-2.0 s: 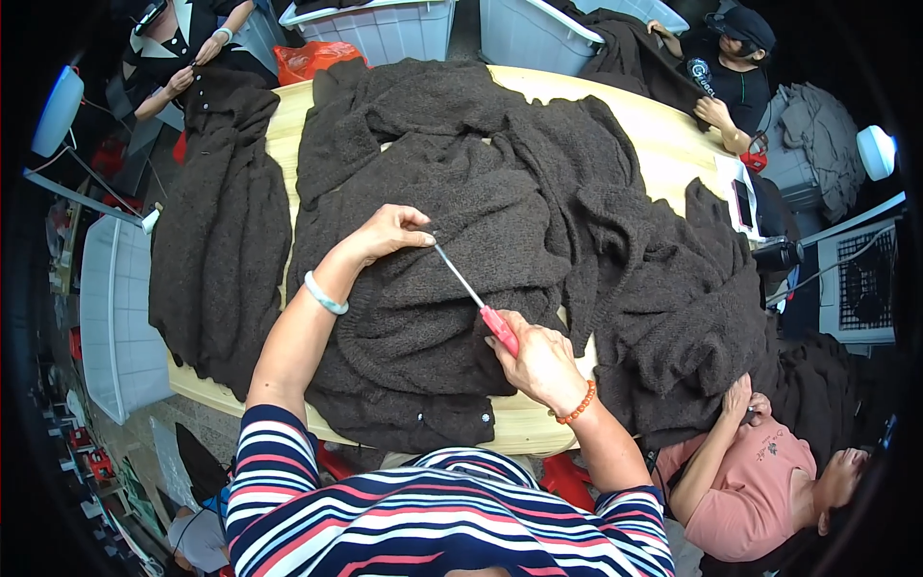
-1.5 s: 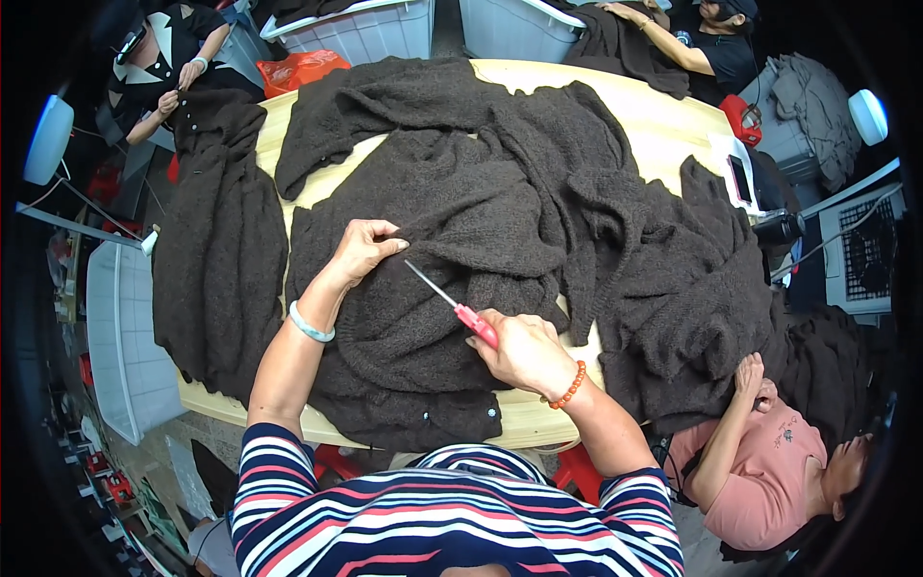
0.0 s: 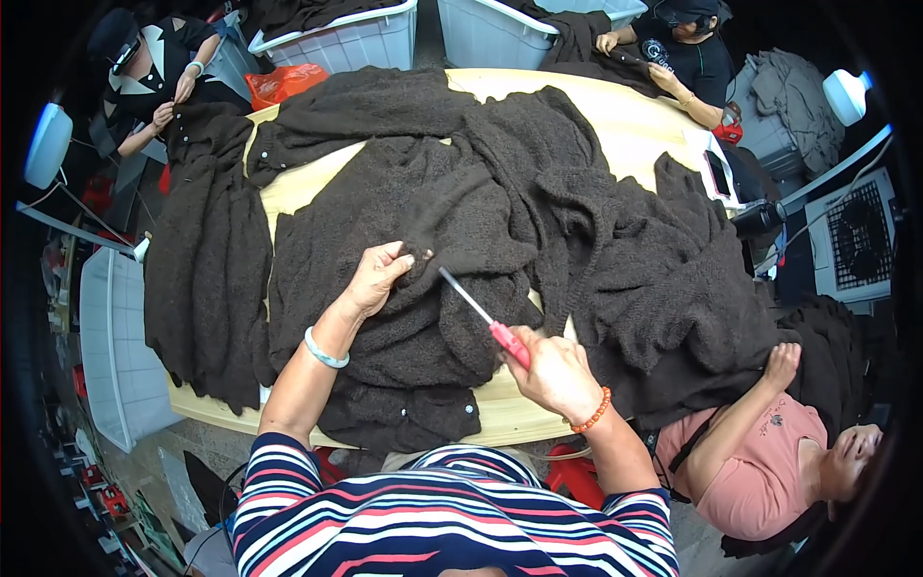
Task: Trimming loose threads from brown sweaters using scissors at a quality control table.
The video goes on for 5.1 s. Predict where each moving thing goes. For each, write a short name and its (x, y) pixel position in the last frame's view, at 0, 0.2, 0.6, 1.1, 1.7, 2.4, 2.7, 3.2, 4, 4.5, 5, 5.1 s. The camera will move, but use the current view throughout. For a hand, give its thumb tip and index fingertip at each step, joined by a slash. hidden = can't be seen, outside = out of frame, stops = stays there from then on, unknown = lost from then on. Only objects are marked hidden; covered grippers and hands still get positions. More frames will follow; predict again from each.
red-handled scissors: (490, 322) (488, 352) (492, 359) (485, 366) (565, 334) (537, 333) (540, 320) (526, 292) (519, 304) (509, 348) (482, 349) (475, 347)
brown buttoned sweater: (433, 238) (424, 241) (422, 246) (427, 253) (422, 274) (402, 273) (404, 265) (403, 255) (392, 264) stops
left hand: (414, 258)/(422, 255) (428, 267)/(433, 272) (390, 292)/(376, 271) (379, 280)/(380, 285) (476, 384)/(477, 335) (446, 338)/(433, 297) (446, 276)/(456, 238) (377, 262)/(360, 228) (422, 317)/(431, 309) (414, 301)/(423, 300) (382, 310)/(391, 311) (382, 307)/(389, 313)
right hand: (503, 358)/(508, 338) (505, 382)/(507, 359) (510, 385)/(507, 359) (515, 388)/(510, 366) (567, 364)/(572, 346) (547, 361)/(549, 341) (545, 350)/(547, 327) (534, 322)/(534, 298) (526, 332)/(526, 308) (524, 374)/(525, 354) (502, 371)/(500, 350) (496, 371)/(494, 352)

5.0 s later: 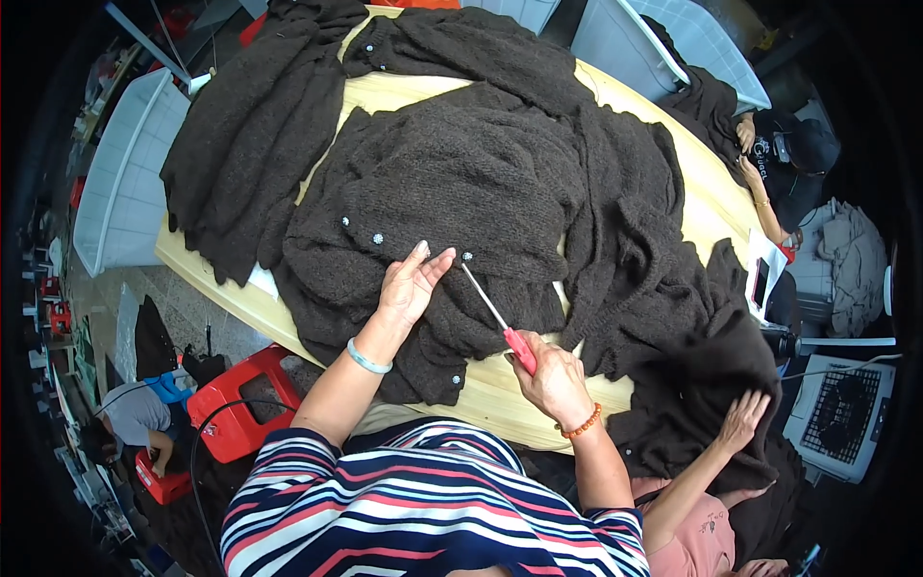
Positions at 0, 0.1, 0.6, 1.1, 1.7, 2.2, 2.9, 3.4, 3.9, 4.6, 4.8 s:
red-handled scissors: (505, 327) (498, 323) (478, 320) (450, 304) (434, 303) (435, 319) (470, 346) (496, 246) (573, 292) (627, 327) (606, 318)
brown buttoned sweater: (454, 202) (454, 199) (454, 198) (451, 192) (453, 190) (457, 192) (472, 189) (634, 380) (753, 402) (699, 368) (699, 368)
left hand: (423, 244)/(431, 249) (424, 241)/(429, 250) (386, 243)/(402, 244) (376, 242)/(382, 242) (366, 226)/(370, 223) (379, 242)/(384, 234) (371, 161)/(373, 151) (541, 555)/(545, 563) (698, 431)/(725, 414) (388, 79)/(359, 59) (381, 58)/(339, 45)
right hand: (513, 357)/(520, 336) (508, 354)/(513, 336) (489, 355)/(492, 328) (464, 337)/(470, 322) (451, 336)/(456, 316) (454, 351)/(458, 329) (483, 374)/(488, 359) (534, 358)/(548, 337) (724, 412)/(736, 413) (608, 346)/(613, 339) (587, 337)/(597, 331)

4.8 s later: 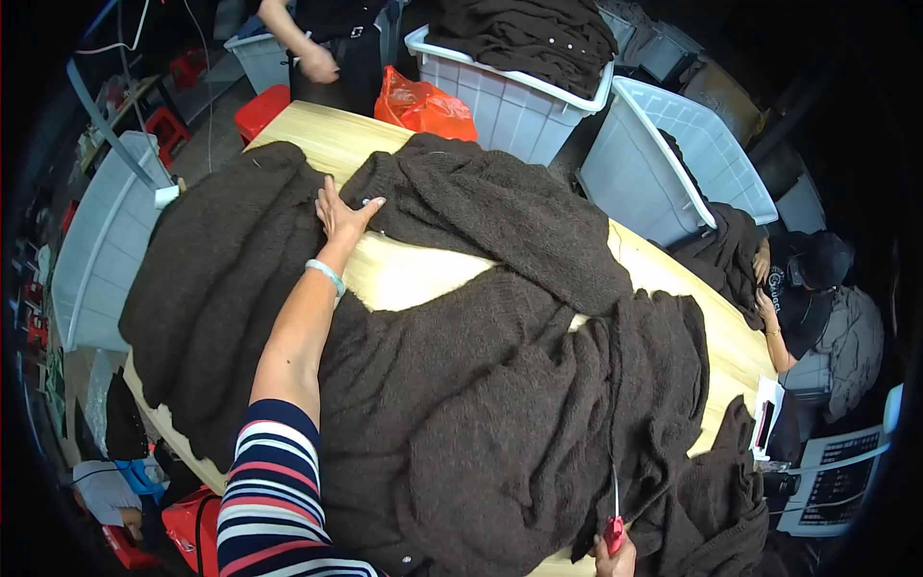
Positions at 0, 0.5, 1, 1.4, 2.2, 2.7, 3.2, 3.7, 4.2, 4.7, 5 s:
red-handled scissors: (616, 519) (612, 517) (648, 537) (588, 538) (660, 459) (574, 562) outside (505, 564) (514, 549) (507, 529) (502, 540)
brown buttoned sweater: (490, 213) (503, 208) (546, 400) (537, 437) (513, 413) (523, 439) (508, 434) (504, 432) (519, 427) stops
left hand: (376, 204)/(327, 177) (387, 164)/(392, 143) outside (462, 575)/(472, 564) (494, 560)/(489, 533) (463, 505)/(466, 498) (456, 495)/(460, 486) (448, 495)/(452, 489) (448, 449)/(449, 437) (442, 455)/(445, 446) (436, 451)/(438, 445)
right hand: (595, 540)/(605, 530) (592, 537)/(605, 524) (628, 559)/(640, 538) (582, 565)/(592, 538) (645, 476)/(651, 471) outside/(583, 563) outside/(539, 576) outside/(521, 567) (518, 575)/(527, 552) (510, 562)/(519, 539) (510, 567)/(518, 542)

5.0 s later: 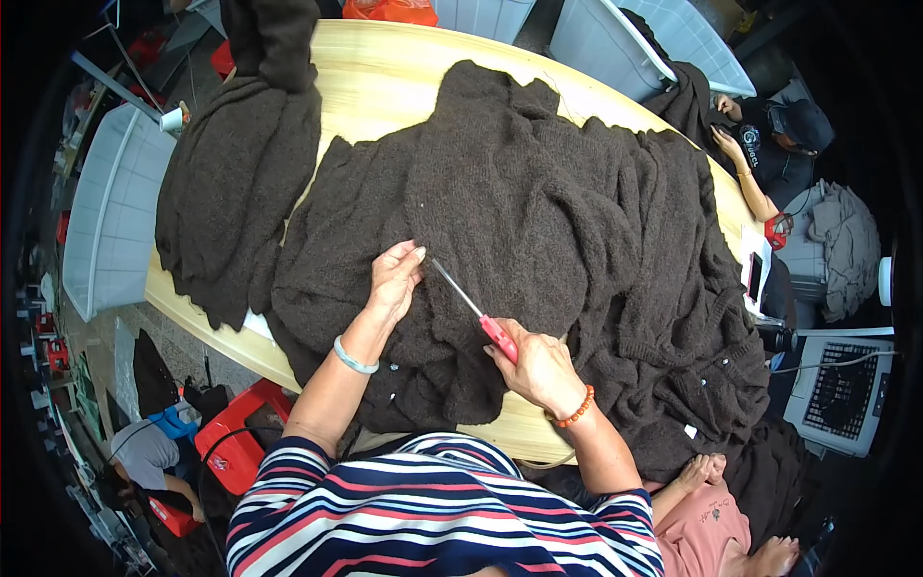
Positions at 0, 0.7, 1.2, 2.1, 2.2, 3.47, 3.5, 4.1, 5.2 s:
red-handled scissors: (482, 317) (463, 268) (485, 306) (750, 316) (762, 336) (557, 344) (551, 344) (498, 338) (506, 359)
brown buttoned sweater: (498, 238) (496, 232) (492, 238) (568, 281) (582, 280) (507, 247) (511, 245) (506, 243) (507, 258)
left hand: (419, 246)/(419, 241) (420, 211)/(423, 201) (414, 208)/(410, 202) (473, 369)/(448, 318) (458, 351)/(436, 305) (478, 277)/(470, 252) (476, 273)/(470, 252) (440, 252)/(445, 244) (444, 307)/(438, 277)
right hand: (492, 348)/(498, 322) (473, 300)/(484, 283) (488, 342)/(497, 321) (713, 329)/(728, 301) (729, 352)/(745, 326) (557, 377)/(567, 349) (551, 377)/(560, 349) (510, 369)/(516, 348) (513, 390)/(520, 369)

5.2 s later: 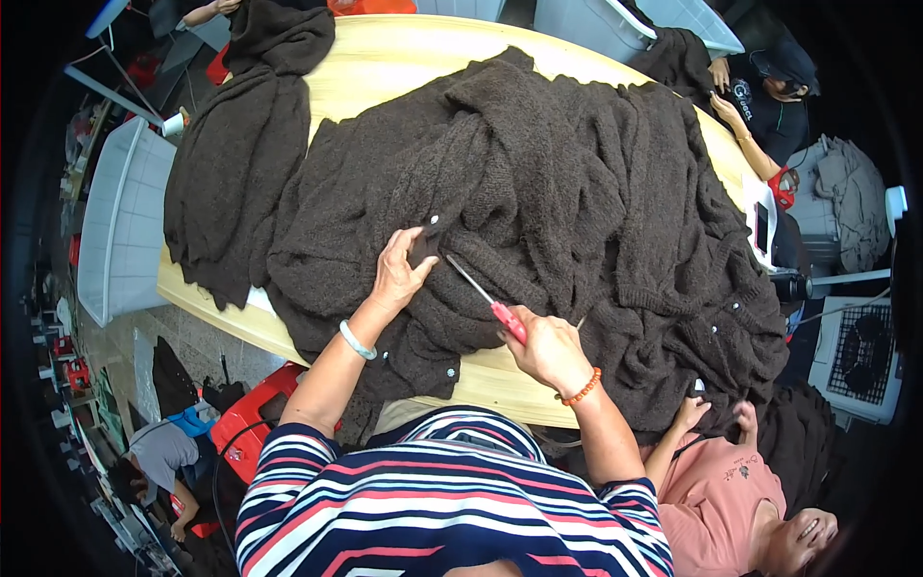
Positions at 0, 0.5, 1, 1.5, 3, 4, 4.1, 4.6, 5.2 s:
red-handled scissors: (493, 304) (476, 329) (488, 321) (470, 355) (510, 323) (506, 266) (512, 267) (534, 262) (611, 257)
brown buttoned sweater: (490, 209) (493, 205) (489, 211) (490, 211) (500, 206) (487, 198) (485, 196) (509, 191) (343, 128)
left hand: (433, 262)/(424, 232) (408, 273)/(416, 259) (398, 297)/(396, 270) (406, 285)/(412, 269) (445, 245)/(444, 241) (377, 245)/(382, 225) (364, 213)/(365, 200) (523, 326)/(534, 274) (85, 106)/(95, 82)
right hand: (502, 336)/(509, 315) (496, 354)/(500, 335) (503, 350)/(502, 325) (493, 376)/(493, 358) (525, 351)/(528, 333) (516, 299)/(523, 274) (523, 302)/(528, 274) (530, 308)/(532, 276) (597, 288)/(601, 269)

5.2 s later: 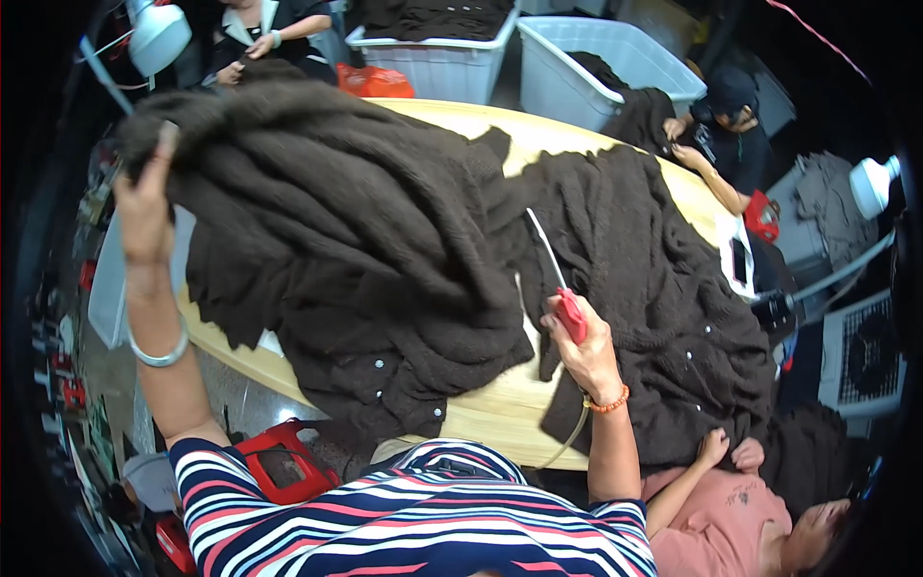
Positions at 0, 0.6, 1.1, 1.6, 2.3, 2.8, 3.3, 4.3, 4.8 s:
red-handled scissors: (564, 291) (526, 287) (525, 298) (611, 342) (618, 404) (619, 375) (580, 364) (574, 361) (546, 193)
brown buttoned sweater: (346, 195) (115, 302) (228, 207) (253, 230) stops
brown knit sweater: (620, 245) (620, 245) (620, 245) (620, 245) (623, 240) (607, 196) (541, 249) (509, 226) (424, 237)
right hand: (554, 319)/(556, 303) (521, 314)/(522, 299) (513, 318)/(518, 305) (592, 357)/(604, 349) (608, 418)/(618, 407) (606, 391)/(616, 378) (571, 382)/(581, 368) (562, 380)/(568, 376) (531, 210)/(545, 210)

